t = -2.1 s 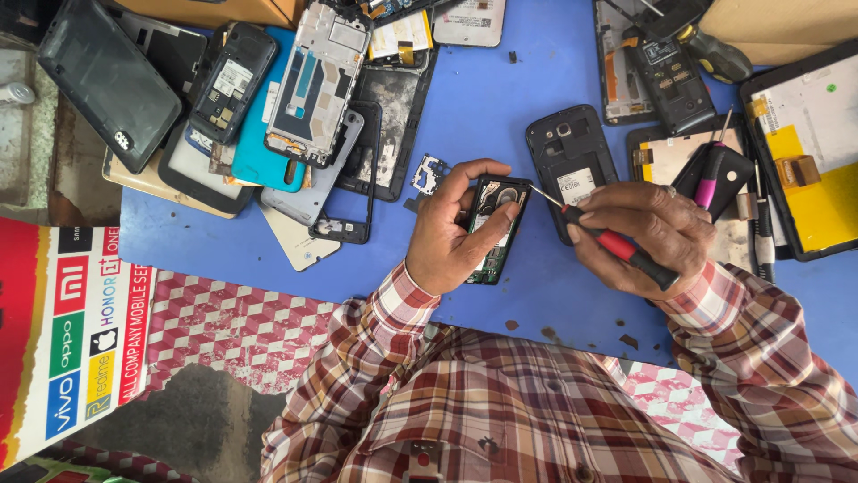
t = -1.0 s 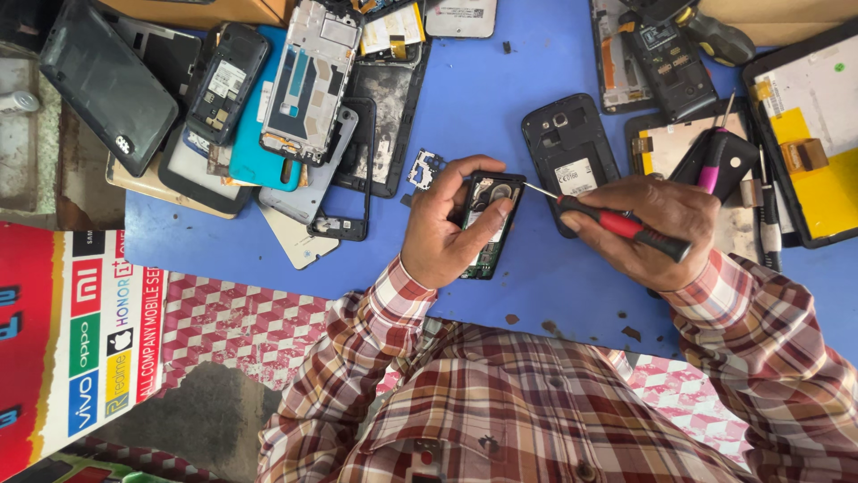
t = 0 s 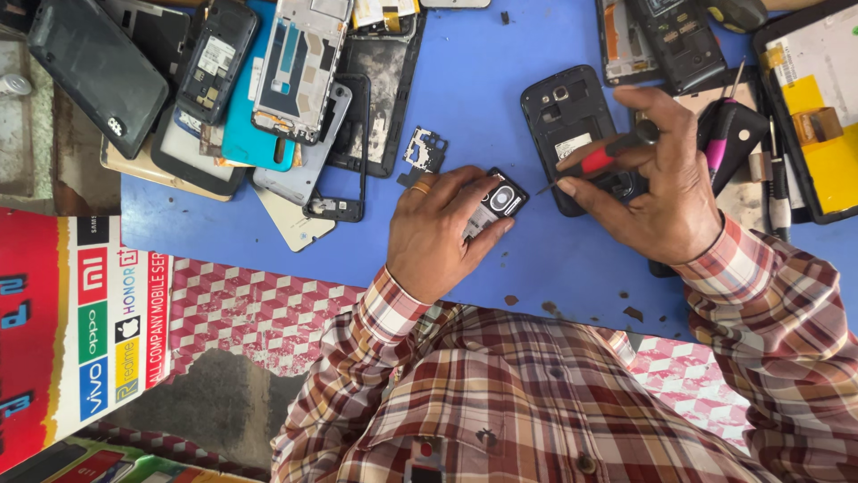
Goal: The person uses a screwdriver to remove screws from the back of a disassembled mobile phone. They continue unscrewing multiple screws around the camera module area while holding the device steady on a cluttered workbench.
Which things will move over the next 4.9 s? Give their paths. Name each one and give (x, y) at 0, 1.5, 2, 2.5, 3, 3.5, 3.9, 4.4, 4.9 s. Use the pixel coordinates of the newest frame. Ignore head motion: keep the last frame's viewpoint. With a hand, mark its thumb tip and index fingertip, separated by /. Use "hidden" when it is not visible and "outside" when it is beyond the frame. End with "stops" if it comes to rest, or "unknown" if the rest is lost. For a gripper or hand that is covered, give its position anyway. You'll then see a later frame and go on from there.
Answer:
red and black screwdriver: (595, 162) (575, 169) (563, 192) (562, 194) (574, 169) (569, 162) (549, 178) (553, 172) (548, 186)
right hand: (573, 183)/(627, 91) (554, 184)/(600, 119) (538, 204)/(552, 160) (536, 200)/(568, 151) (541, 183)/(597, 121) (549, 175)/(610, 118) (536, 191)/(567, 144) (536, 193)/(576, 134) (526, 201)/(560, 153)

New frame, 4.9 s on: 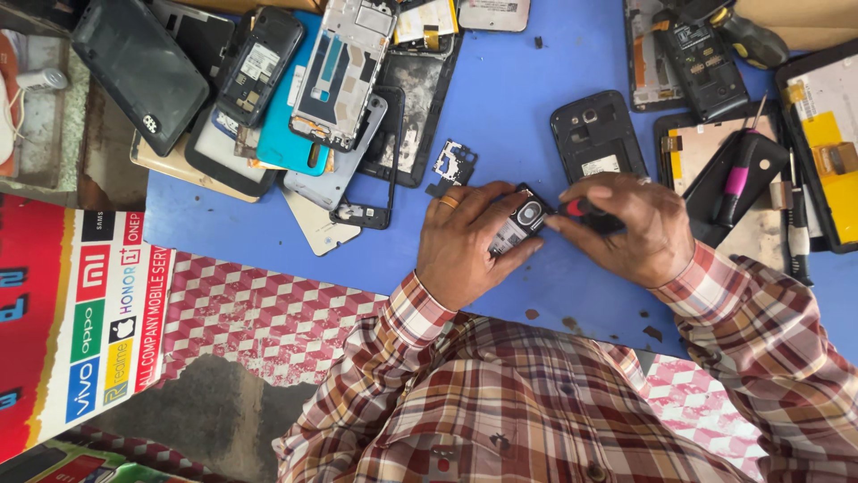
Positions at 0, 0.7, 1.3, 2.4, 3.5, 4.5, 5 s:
small opened black phone with green circuit board: (507, 233) (507, 232) (506, 229) (519, 236) (518, 205) (554, 120) (621, 26)
red and black screwdriver: (575, 208) (584, 182) (615, 171) (586, 181) (585, 177) (618, 149) (763, 87)
left hand: (538, 244)/(520, 196) (537, 245)/(522, 193) (535, 243)/(518, 189) (546, 230)/(515, 162) (503, 204)/(474, 148) (556, 144)/(539, 72) (604, 67)/(623, 12)
right hand: (551, 222)/(590, 178) (557, 193)/(617, 132) (592, 182)/(660, 123) (562, 223)/(561, 196) (560, 216)/(557, 192) (564, 214)/(594, 170) (713, 122)/(717, 99)

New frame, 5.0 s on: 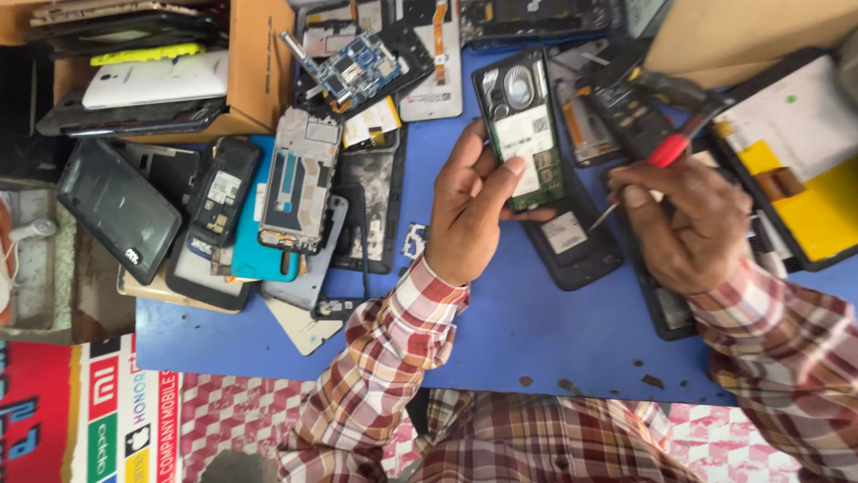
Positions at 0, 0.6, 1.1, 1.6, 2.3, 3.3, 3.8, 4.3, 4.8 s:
small opened black phone with green circuit board: (521, 131) (516, 129) (525, 137) (525, 145) (514, 135) (500, 137) (493, 138) (503, 143) (506, 142)
red and black screwdriver: (664, 154) (711, 180) (641, 230) (628, 234) (609, 260) (610, 250) (620, 254) (626, 250) (630, 246)
left hand: (514, 167)/(521, 118) (514, 155)/(518, 117) (522, 166)/(527, 130) (522, 174)/(526, 131) (512, 166)/(510, 131) (503, 168)/(493, 130) stops
right hand: (632, 188)/(628, 170) (662, 186)/(672, 176) (610, 221)/(616, 199) (598, 223)/(605, 206) (583, 253)/(584, 235) (582, 234)/(585, 223) (586, 235)/(589, 225) (595, 231)/(595, 223) (601, 227)/(607, 212)

